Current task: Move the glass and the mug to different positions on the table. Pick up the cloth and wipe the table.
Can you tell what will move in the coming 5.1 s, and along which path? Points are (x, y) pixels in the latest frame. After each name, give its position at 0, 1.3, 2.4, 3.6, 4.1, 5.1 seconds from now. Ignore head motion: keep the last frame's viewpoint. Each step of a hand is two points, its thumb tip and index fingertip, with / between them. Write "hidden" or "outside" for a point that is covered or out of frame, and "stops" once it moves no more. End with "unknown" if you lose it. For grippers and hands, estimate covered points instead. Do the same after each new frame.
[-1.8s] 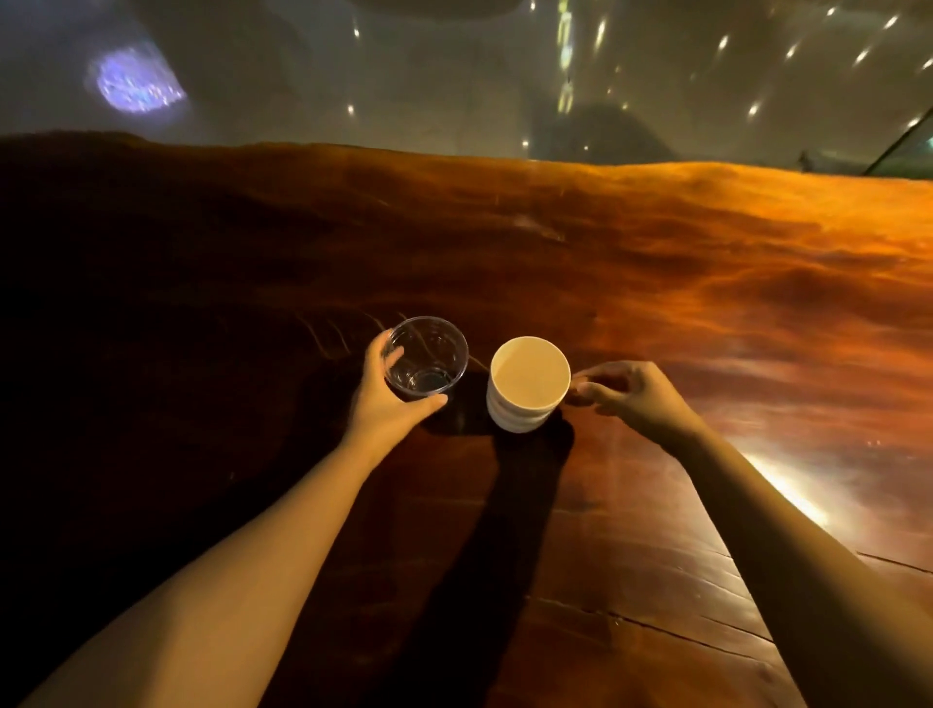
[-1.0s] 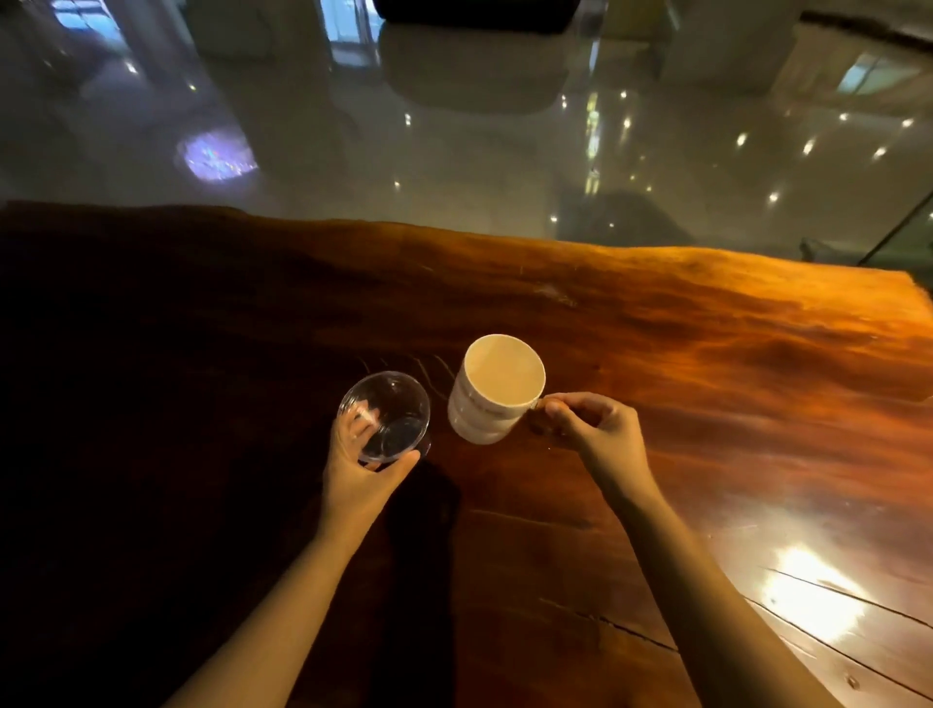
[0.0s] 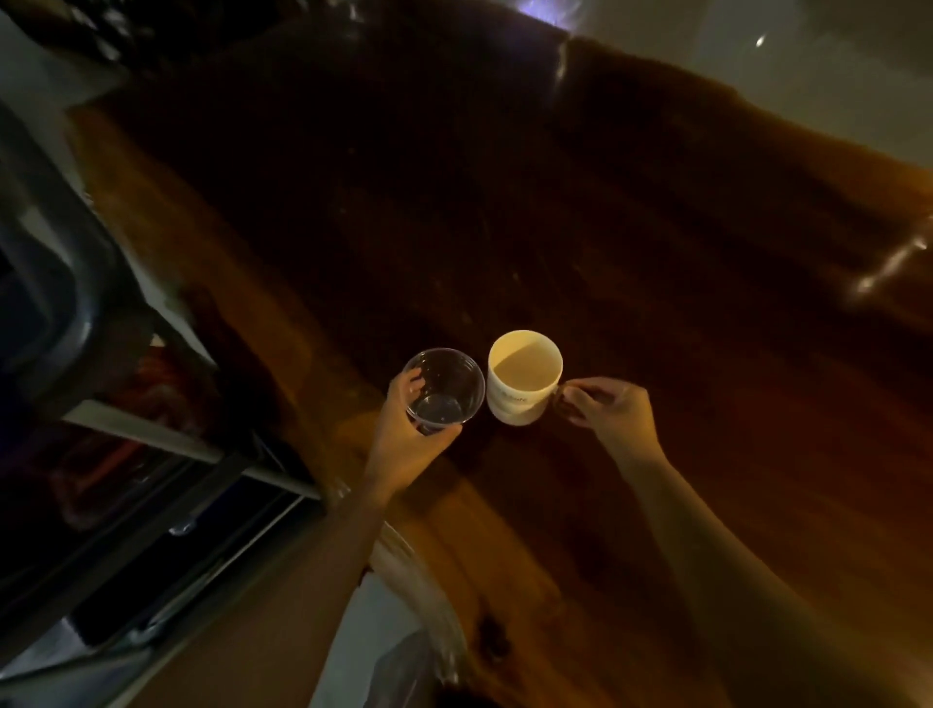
left hand: (460, 429)/(424, 365) (125, 493)/(39, 439) outside outside outside (922, 419)/outside
right hand: (565, 391)/(563, 383) (224, 453)/(221, 411) outside outside outside outside

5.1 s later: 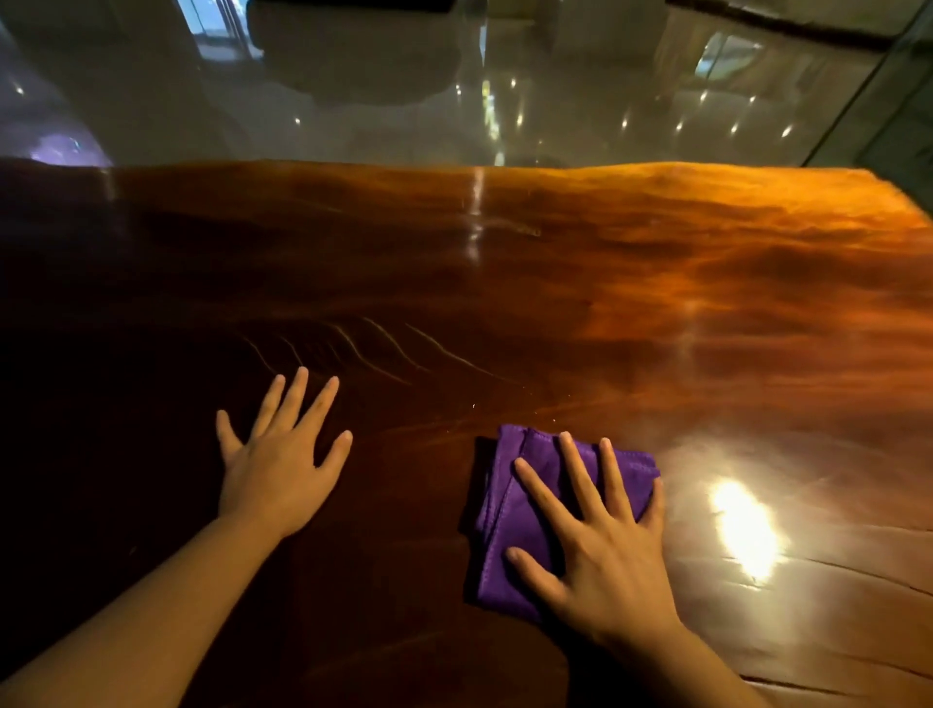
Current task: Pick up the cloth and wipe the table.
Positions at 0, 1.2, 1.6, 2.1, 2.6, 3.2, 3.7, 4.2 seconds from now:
purple cloth: (561, 523) (500, 271) (430, 384) (459, 546) (467, 547) (435, 707) hidden hidden
left hand: (346, 428)/(329, 372) (347, 437)/(335, 387) (348, 430)/(331, 371) (378, 458)/(346, 380) (455, 630)/(457, 533) outside unknown
right hand: (506, 545)/(520, 459) (454, 283)/(477, 240) (373, 412)/(379, 341) (408, 606)/(406, 509) (493, 602)/(489, 522) outside unknown

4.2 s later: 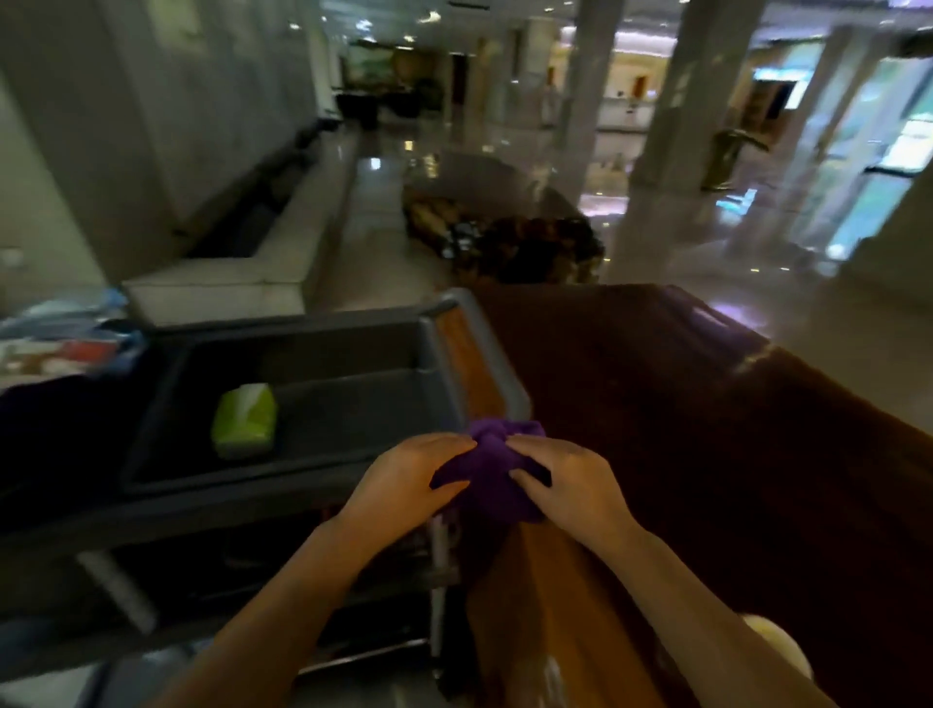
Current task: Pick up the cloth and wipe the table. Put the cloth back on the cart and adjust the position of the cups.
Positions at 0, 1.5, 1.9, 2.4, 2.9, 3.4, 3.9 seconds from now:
clear glass cup: (691, 641) (691, 641) (691, 641) (686, 632) outside outside outside
white mug with brown handle: (777, 645) (777, 645) (777, 645) (764, 665) outside outside outside
purple cloth: (493, 469) (394, 480) (394, 480) hidden hidden hidden hidden
left hand: (466, 482)/(475, 439) (558, 530)/(567, 485) (675, 660)/(662, 566) (700, 676)/(682, 603) outside/(858, 680) outside outside
right hand: (510, 471)/(505, 437) (597, 554)/(608, 520) outside/(832, 681) outside/(793, 705) outside outside outside

